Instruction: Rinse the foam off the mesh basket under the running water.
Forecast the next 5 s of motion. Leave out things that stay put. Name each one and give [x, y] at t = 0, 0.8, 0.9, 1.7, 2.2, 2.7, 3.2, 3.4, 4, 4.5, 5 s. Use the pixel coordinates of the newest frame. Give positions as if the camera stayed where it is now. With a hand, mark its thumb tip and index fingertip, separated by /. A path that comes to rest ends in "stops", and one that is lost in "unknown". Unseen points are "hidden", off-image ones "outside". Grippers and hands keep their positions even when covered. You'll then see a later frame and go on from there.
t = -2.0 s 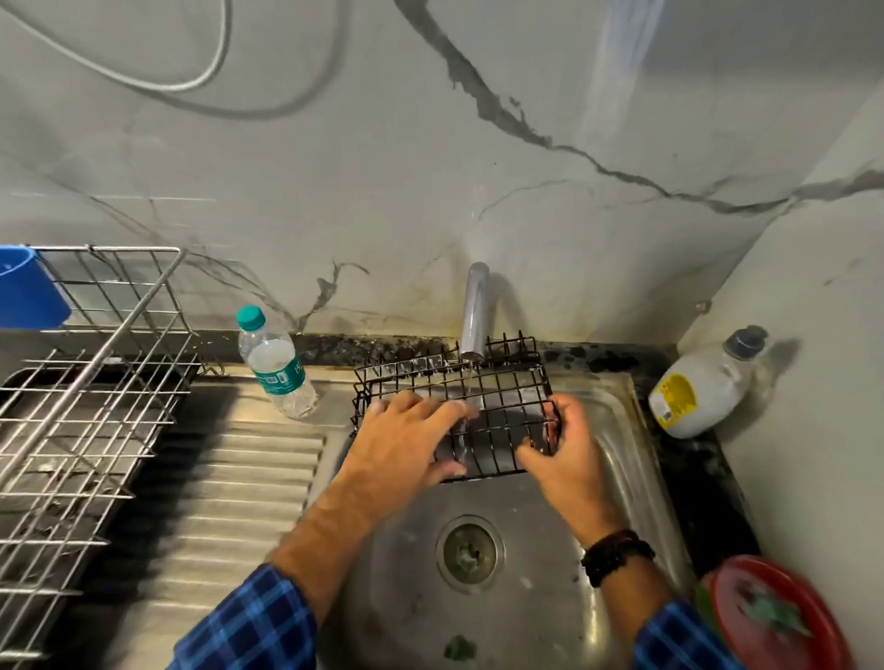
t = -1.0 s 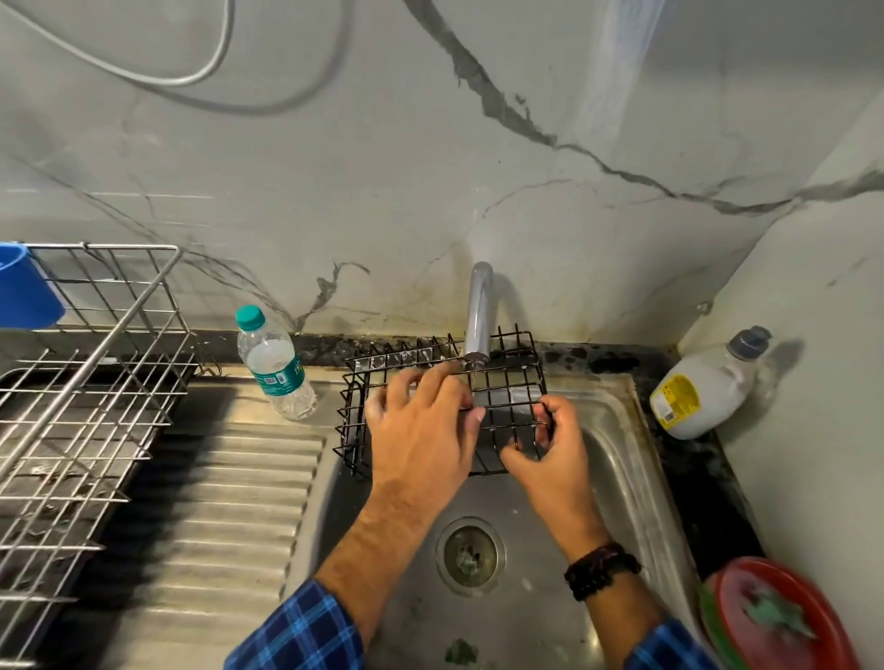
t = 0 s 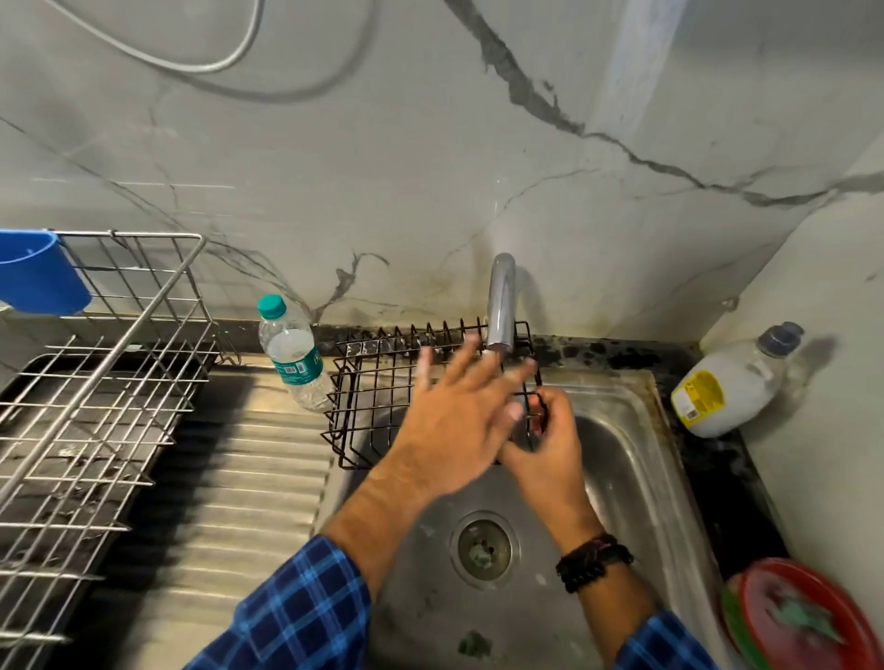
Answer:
black wire mesh basket: [434, 394] [455, 393] [460, 403] [500, 414] [556, 396] [507, 407] [478, 399] [488, 393] [488, 392] [475, 424] [464, 448]
left hand: [519, 402]/[529, 356] [341, 333]/[350, 334] [344, 332]/[371, 331] [402, 354]/[408, 352] [455, 352]/[476, 363] [380, 356]/[400, 388] [356, 367]/[373, 386] [368, 368]/[386, 390] [369, 356]/[387, 372] [366, 387]/[391, 358] [379, 419]/[377, 426]
right hand: [489, 435]/[515, 396] [526, 438]/[536, 413] [571, 381]/[558, 396] [604, 384]/[577, 407] [479, 389]/[520, 344] [551, 375]/[598, 345] [535, 386]/[581, 347] [472, 403]/[538, 360] [553, 389]/[602, 361] [561, 383]/[553, 395] [568, 463]/[562, 465]

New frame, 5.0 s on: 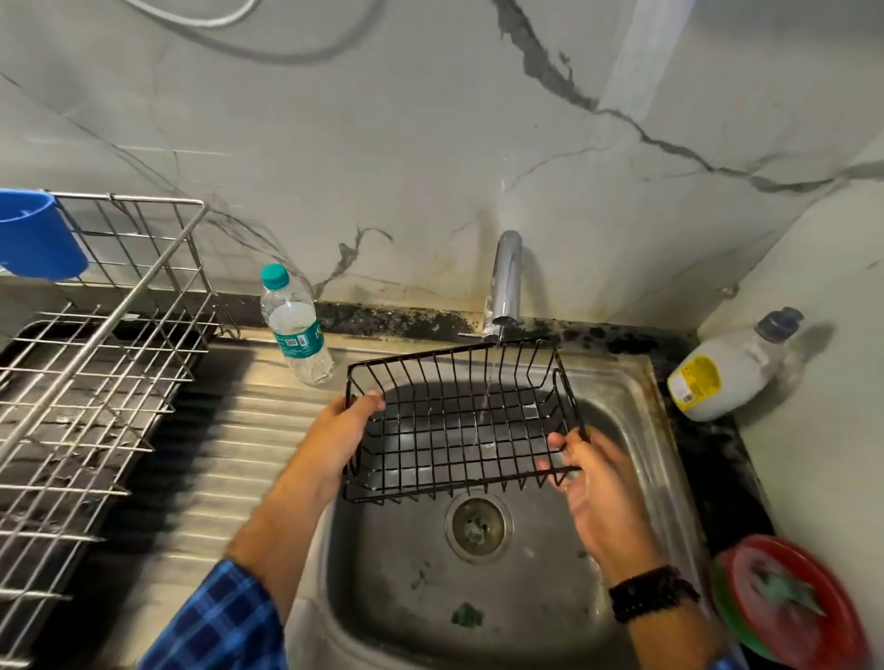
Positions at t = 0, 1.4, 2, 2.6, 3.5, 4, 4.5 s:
black wire mesh basket: [464, 423] [469, 411] [526, 392] [504, 383] [461, 390] [490, 392] [488, 409]
left hand: [381, 393]/[378, 401] [365, 418]/[379, 404] [426, 395]/[434, 377] [420, 399]/[410, 380] [386, 400]/[391, 382] [411, 397]/[417, 382] [407, 412]/[414, 395]
right hand: [567, 440]/[561, 441] [557, 403]/[578, 388] [621, 408]/[626, 387] [605, 391]/[600, 369] [560, 375]/[583, 347] [502, 397]/[491, 415] [483, 384]/[475, 392]

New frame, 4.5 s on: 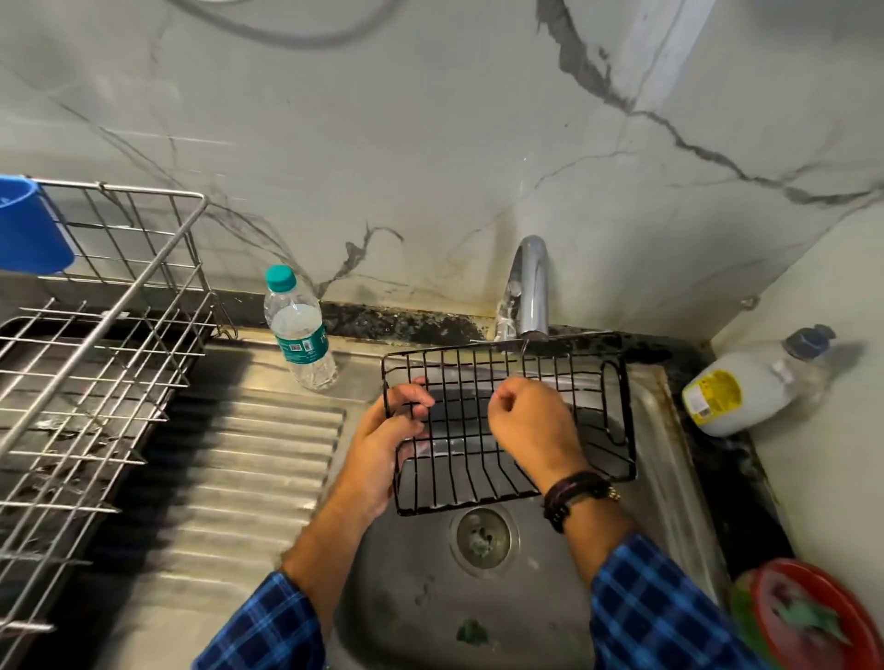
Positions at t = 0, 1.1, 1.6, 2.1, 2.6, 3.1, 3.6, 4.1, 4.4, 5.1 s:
black wire mesh basket: [508, 426] [516, 448] [513, 433] [533, 443] [539, 430] [536, 442] [509, 415] [508, 401] [500, 455] [555, 416]
left hand: [422, 427]/[430, 409] [439, 451]/[451, 454] [458, 448]/[463, 435] [443, 399]/[439, 378] [481, 368]/[495, 350] [528, 364]/[550, 347] [485, 388]/[474, 383] [491, 402]/[490, 409] [470, 431]/[446, 473] [441, 371]/[461, 401]
right hand: [499, 396]/[490, 404] [530, 394]/[524, 380] [495, 449]/[494, 366] [547, 394]/[559, 416] [555, 413]/[554, 380] [574, 444]/[575, 407] [560, 428]/[559, 387] [552, 424]/[553, 350] [505, 526]/[534, 405] [512, 494]/[501, 401]

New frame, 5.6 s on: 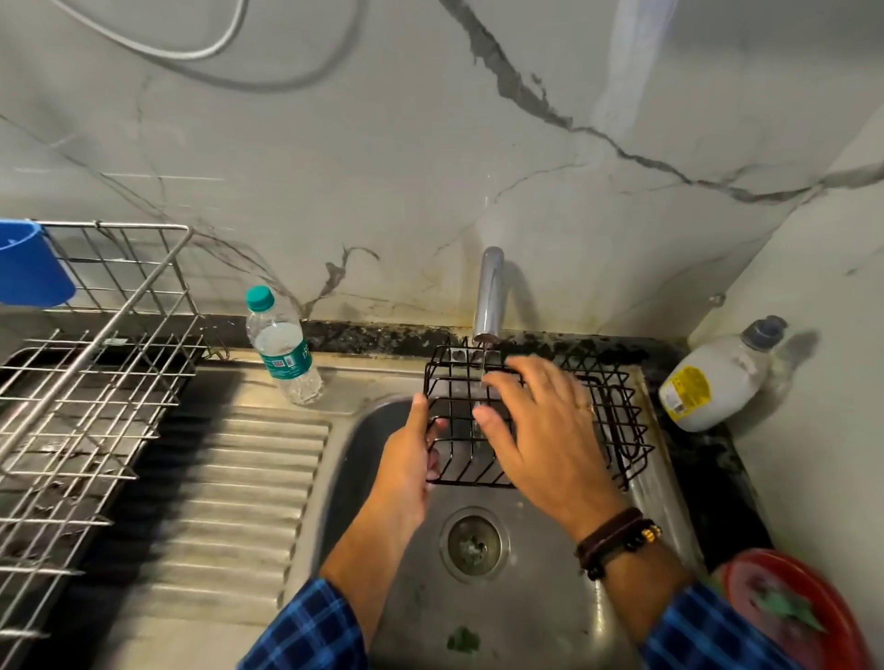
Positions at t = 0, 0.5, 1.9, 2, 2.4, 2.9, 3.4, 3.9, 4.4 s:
black wire mesh basket: [535, 416] [558, 436] [490, 428] [504, 431] [468, 426] [449, 412] [473, 417] [480, 434] [460, 434]
left hand: [420, 393]/[447, 417] [442, 413]/[480, 431] [373, 427]/[405, 440] [388, 427]/[427, 443] [361, 427]/[391, 432] [343, 417]/[376, 424] [377, 479]/[421, 481] [414, 424]/[441, 420] [411, 403]/[425, 405]
right hand: [478, 404]/[492, 369] [455, 399]/[467, 353] [515, 384]/[569, 352] [439, 396]/[482, 340] [548, 379]/[582, 354] [465, 471]/[455, 415] [525, 394]/[509, 378] [506, 480]/[485, 460] [491, 463]/[464, 448]

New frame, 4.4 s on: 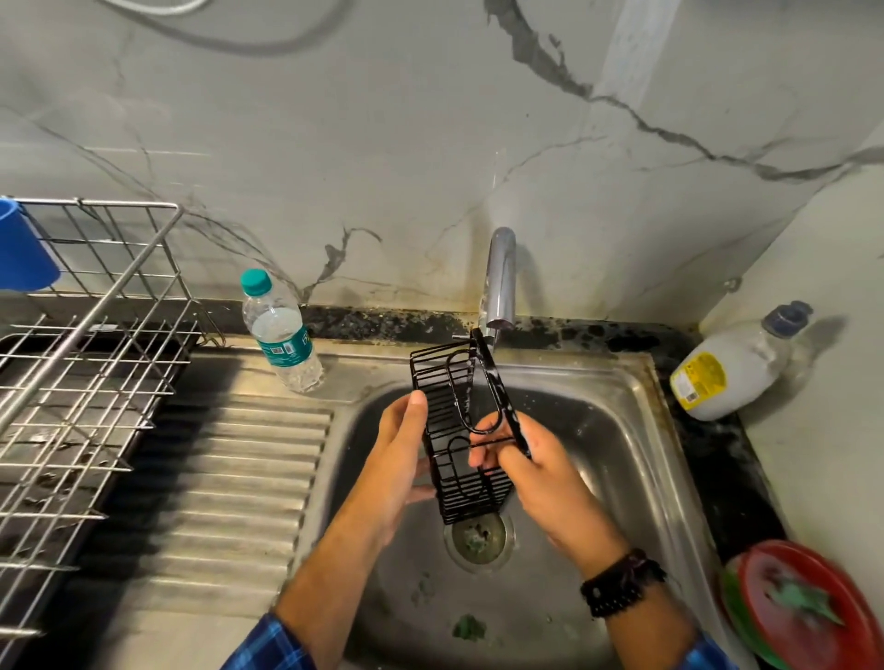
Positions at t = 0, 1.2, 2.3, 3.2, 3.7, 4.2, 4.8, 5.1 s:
black wire mesh basket: [470, 424] [456, 416] [511, 444] [479, 452] [475, 431] [459, 464] [467, 448] [457, 448]
left hand: [418, 393]/[432, 394] [415, 373]/[432, 389] [436, 377]/[455, 407] [389, 416]/[418, 418] [446, 459]/[463, 440] [469, 515]/[465, 523] [484, 496]/[460, 499] [464, 503]/[452, 507]
right hand: [501, 455]/[474, 440] [485, 352]/[456, 371] [592, 499]/[573, 489] [515, 433]/[519, 442] [526, 445]/[536, 454] [543, 466]/[543, 475] [570, 456]/[575, 454] [559, 449]/[560, 452]

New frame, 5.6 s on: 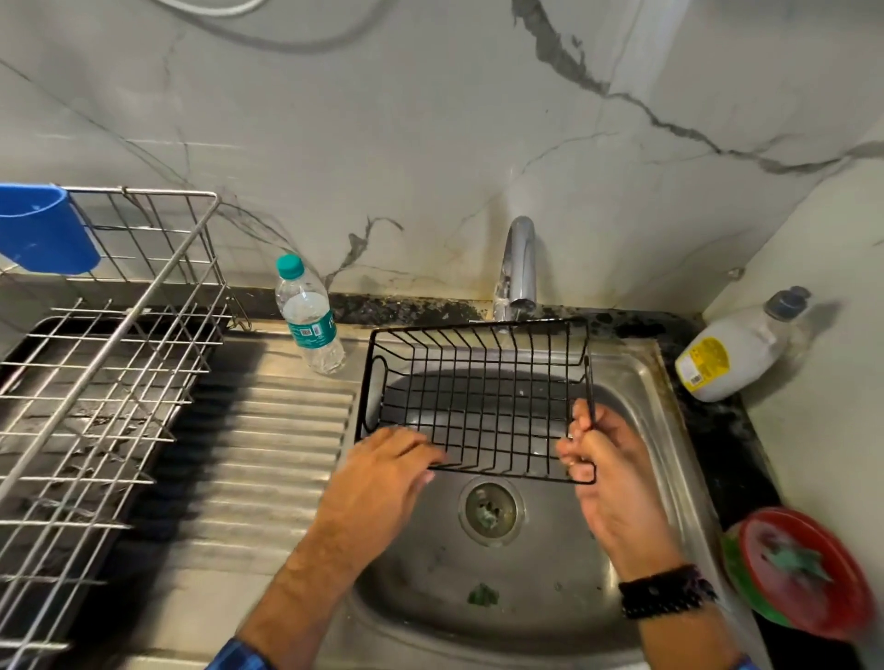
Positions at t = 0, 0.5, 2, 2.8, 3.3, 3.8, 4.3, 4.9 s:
black wire mesh basket: [478, 401] [471, 359] [474, 381] [508, 407] [520, 398] [513, 398] stops
left hand: [431, 470]/[444, 451] [359, 426]/[347, 390] [381, 438]/[390, 444] [486, 356]/[496, 340] [520, 399]/[532, 405] [489, 440]/[492, 432] [478, 404]/[493, 405] [477, 383]/[494, 389]
right hand: [567, 431]/[574, 421] [559, 395]/[565, 384] [531, 363]/[535, 385] [485, 382]/[505, 381] [532, 351]/[516, 363] [527, 360]/[504, 345] [538, 326]/[520, 328] [519, 337]/[510, 304]

